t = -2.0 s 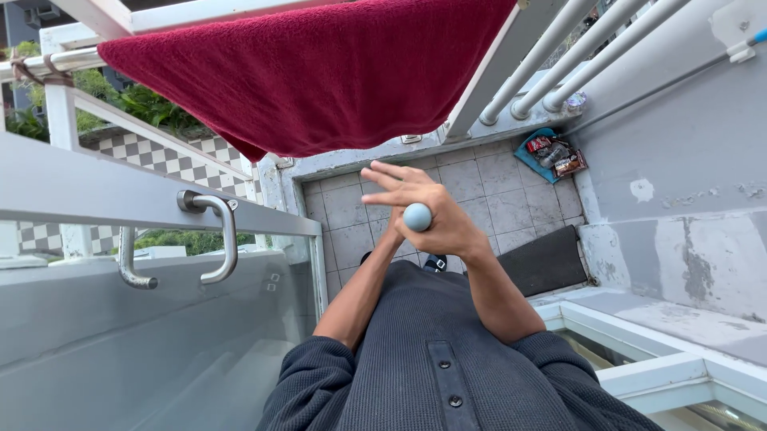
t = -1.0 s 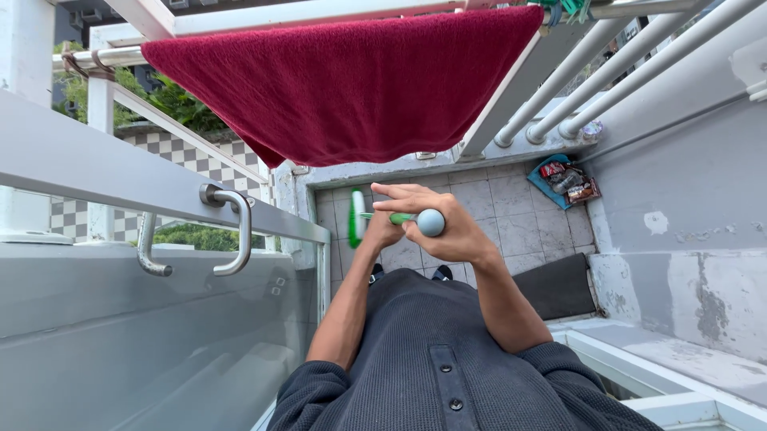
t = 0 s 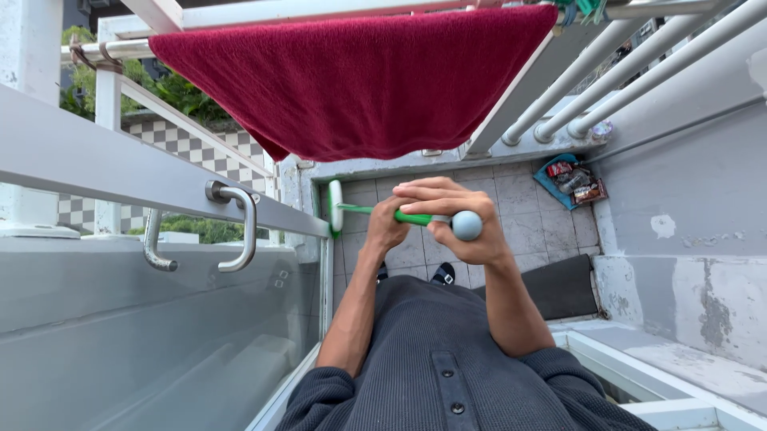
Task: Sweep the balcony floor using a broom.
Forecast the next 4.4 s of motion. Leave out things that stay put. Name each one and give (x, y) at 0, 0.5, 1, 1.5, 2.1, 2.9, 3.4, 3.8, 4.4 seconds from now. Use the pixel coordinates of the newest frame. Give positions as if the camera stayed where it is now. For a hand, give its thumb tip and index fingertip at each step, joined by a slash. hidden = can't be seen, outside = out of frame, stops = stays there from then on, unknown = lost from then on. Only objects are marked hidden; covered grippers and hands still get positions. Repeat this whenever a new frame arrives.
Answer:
green and white broom: (400, 215) (407, 217) (429, 223) (397, 215) (421, 213) (398, 216) (403, 216) (416, 217) (405, 231)
left hand: (408, 213)/(415, 200) (432, 225)/(434, 212) (456, 218)/(459, 206) (397, 222)/(403, 216) (444, 221)/(447, 209) (404, 219)/(414, 209) (416, 219)/(425, 209) (445, 218)/(447, 201) (427, 229)/(428, 211)
right hand: (436, 229)/(409, 211) (422, 230)/(393, 220) (430, 237)/(403, 230) (429, 222)/(403, 208) (434, 233)/(407, 227) (421, 224)/(401, 214) (415, 212)/(389, 206) (418, 220)/(389, 215) (410, 231)/(400, 221)

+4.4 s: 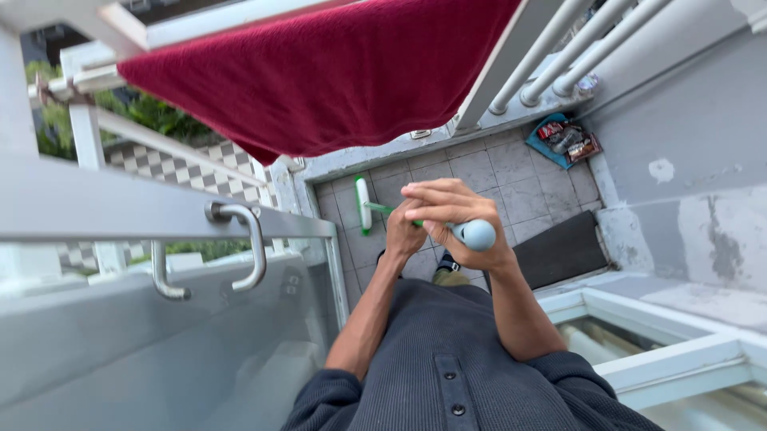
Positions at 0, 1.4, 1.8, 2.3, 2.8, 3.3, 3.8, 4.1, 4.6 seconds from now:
green and white broom: (415, 219) (507, 213) (505, 207) (554, 218) (619, 206) (642, 211) (592, 216) (556, 218) (540, 202)
left hand: (435, 212)/(433, 195) (510, 205)/(503, 184) (512, 231)/(493, 174) (601, 227)/(627, 210) (695, 213)/(727, 187) (715, 215)/(741, 184) (634, 183)/(646, 167) (605, 199)/(640, 172) (592, 185)/(610, 159)
right hand: (423, 218)/(412, 211) (507, 221)/(487, 219) (483, 202)/(476, 194) (542, 203)/(517, 192) (580, 208)/(584, 199) (586, 224)/(570, 207) (538, 231)/(531, 218) (508, 231)/(503, 221) (524, 209)/(520, 203)

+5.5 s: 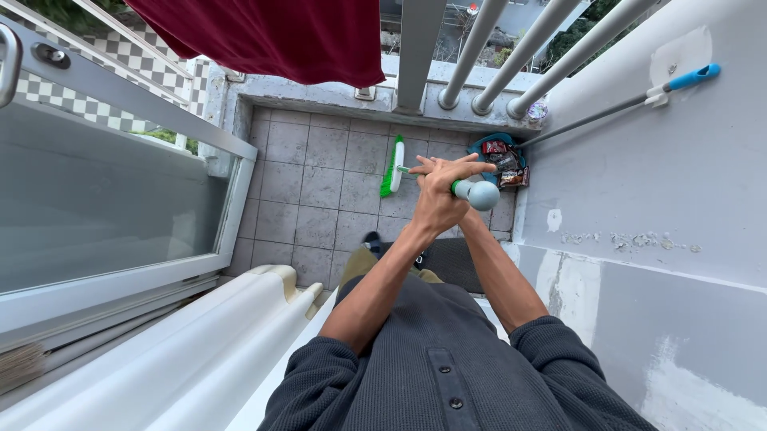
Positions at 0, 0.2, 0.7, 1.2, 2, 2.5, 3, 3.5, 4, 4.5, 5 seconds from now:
green and white broom: (434, 180) (416, 182) (398, 187) (396, 199) (428, 226) (394, 236) (395, 222) (421, 223) (430, 210) (403, 214) (444, 224)
left hand: (464, 190)/(490, 167) (452, 191)/(480, 169) (412, 188)/(419, 177) (404, 190)/(406, 183) (431, 216)/(439, 209) (396, 226)/(400, 212) (401, 215)/(403, 205) (427, 215)/(431, 203) (429, 198)/(439, 191) (403, 204)/(410, 194) (444, 215)/(455, 203)
right hand: (415, 183)/(411, 172) (402, 191)/(404, 163) (407, 194)/(405, 138) (428, 208)/(416, 178) (470, 241)/(441, 235) (437, 275)/(410, 266) (428, 255)/(406, 246) (455, 253)/(435, 243) (477, 238)/(457, 217) (435, 261)/(420, 233) (468, 257)/(443, 251)

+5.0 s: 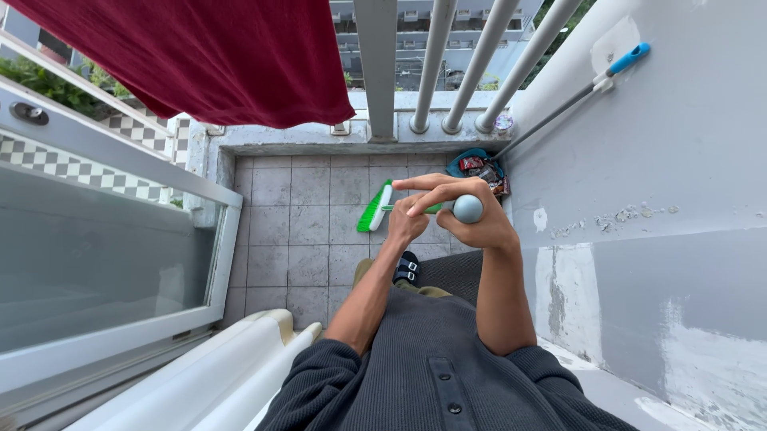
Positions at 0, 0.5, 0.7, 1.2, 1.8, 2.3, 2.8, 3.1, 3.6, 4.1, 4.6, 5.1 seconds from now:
green and white broom: (422, 208) (381, 203) (356, 207) (383, 207) (391, 211) (352, 202) (411, 207) (404, 203) (335, 186) (382, 176) (447, 188) (447, 164)
left hand: (423, 209)/(433, 197) (384, 205)/(397, 193) (358, 209)/(372, 195) (389, 211)/(398, 199) (404, 208)/(410, 194) (357, 205)/(364, 193) (429, 209)/(427, 202) (416, 205)/(421, 192) (337, 191)/(344, 182) (396, 190)/(390, 180) (447, 201)/(459, 193) (456, 175)/(453, 169)
right hand: (444, 221)/(417, 214) (424, 214)/(413, 203) (392, 208)/(383, 193) (391, 197)/(373, 172) (417, 207)/(396, 185) (376, 201)/(364, 175) (421, 208)/(393, 188) (429, 208)/(411, 180) (363, 189)/(353, 166) (406, 180)/(380, 179) (469, 191)/(447, 180) (466, 175)/(453, 164)

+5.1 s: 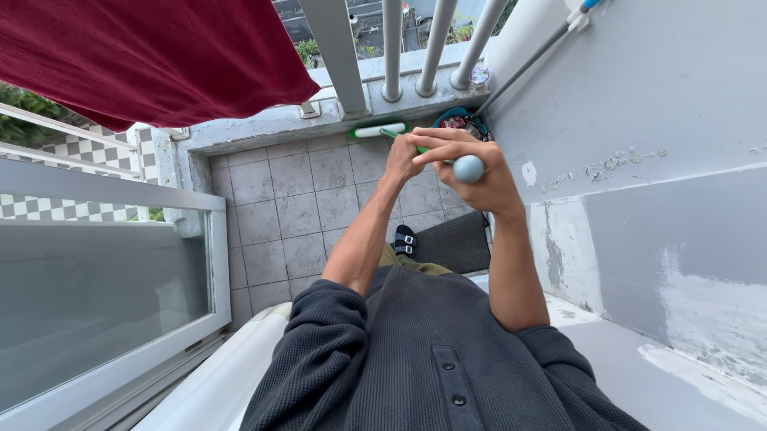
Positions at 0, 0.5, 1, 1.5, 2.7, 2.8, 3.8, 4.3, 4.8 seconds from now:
green and white broom: (419, 147) (421, 144) (430, 148) (422, 146) (338, 209) (329, 214) (383, 191) (310, 217) (267, 256)
left hand: (433, 152)/(430, 146) (434, 145)/(428, 140) (430, 155)/(436, 151) (433, 148)/(435, 136) (352, 204)/(353, 197) (340, 209)/(344, 197) (413, 188)/(408, 173) (329, 218)/(336, 212) (294, 253)/(304, 248)
right hand: (436, 167)/(420, 160) (444, 165)/(423, 160) (451, 163)/(431, 154) (435, 161)/(417, 151) (364, 177)/(355, 177) (350, 185)/(336, 174) (371, 202)/(342, 203) (326, 202)/(295, 200) (270, 236)/(231, 243)

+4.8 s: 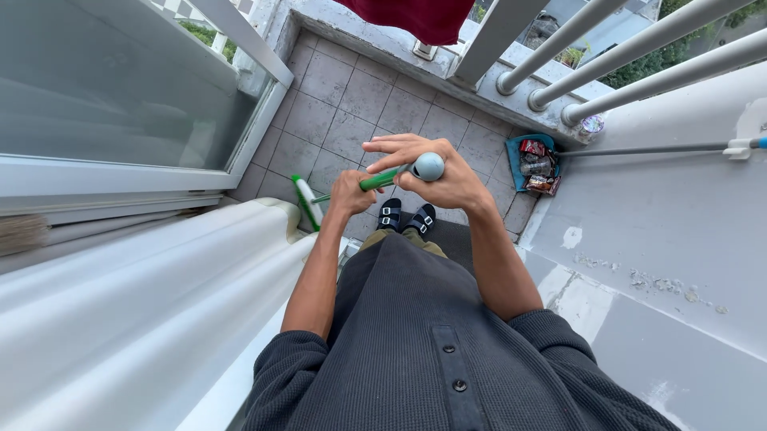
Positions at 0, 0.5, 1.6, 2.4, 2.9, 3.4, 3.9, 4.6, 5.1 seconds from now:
green and white broom: (366, 184) (418, 169) (423, 189) (502, 181) (409, 179) (399, 183) (457, 194) (407, 173) (430, 185)
left hand: (370, 188)/(381, 189) (436, 171)/(446, 168) (408, 185)/(416, 175) (495, 170)/(502, 154) (405, 169)/(407, 162) (398, 176)/(399, 172) (472, 180)/(462, 176) (412, 161)/(404, 141) (440, 168)/(437, 167)
right hand: (408, 184)/(378, 170) (439, 181)/(409, 176) (480, 199)/(463, 177) (553, 191)/(538, 180) (463, 219)/(448, 207) (443, 231)/(424, 230) (494, 239)/(460, 236) (441, 231)/(426, 209) (472, 249)/(447, 223)

